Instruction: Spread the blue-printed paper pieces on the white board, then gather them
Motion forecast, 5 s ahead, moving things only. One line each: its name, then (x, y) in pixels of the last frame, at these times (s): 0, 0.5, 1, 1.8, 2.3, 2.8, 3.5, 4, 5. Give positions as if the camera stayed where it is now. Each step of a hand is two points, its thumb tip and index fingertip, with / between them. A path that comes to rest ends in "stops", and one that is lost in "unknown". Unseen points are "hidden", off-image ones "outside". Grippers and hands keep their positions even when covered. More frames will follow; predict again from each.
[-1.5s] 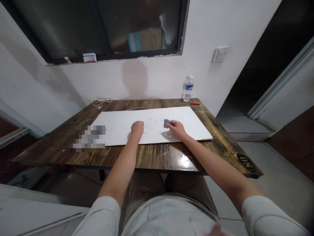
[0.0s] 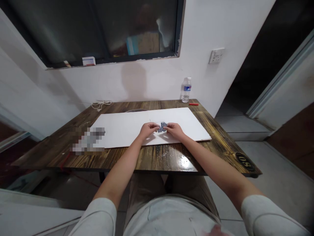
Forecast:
blue-printed paper piece: hidden hidden hidden hidden (146, 127) (147, 128) (146, 129) (147, 131) (159, 130)
left hand: (160, 128)/(159, 127) (162, 130)/(157, 126) (158, 123)/(155, 124) (145, 129)/(147, 129) (145, 129)/(147, 129) (149, 132)/(148, 129) (150, 137)/(148, 131) (146, 135)/(149, 132) (161, 129)/(156, 125)

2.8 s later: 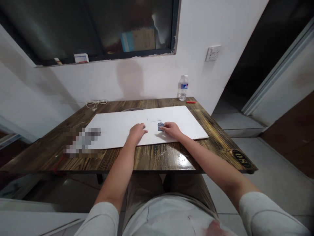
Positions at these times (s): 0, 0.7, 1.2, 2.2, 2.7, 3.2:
blue-printed paper piece: (144, 128) (144, 129) (144, 131) (156, 130) hidden hidden
left hand: (146, 132)/(145, 128) (147, 136)/(145, 131) (143, 134)/(147, 132) (158, 128)/(154, 125) (159, 128)/(155, 125) (151, 131)/(150, 130)

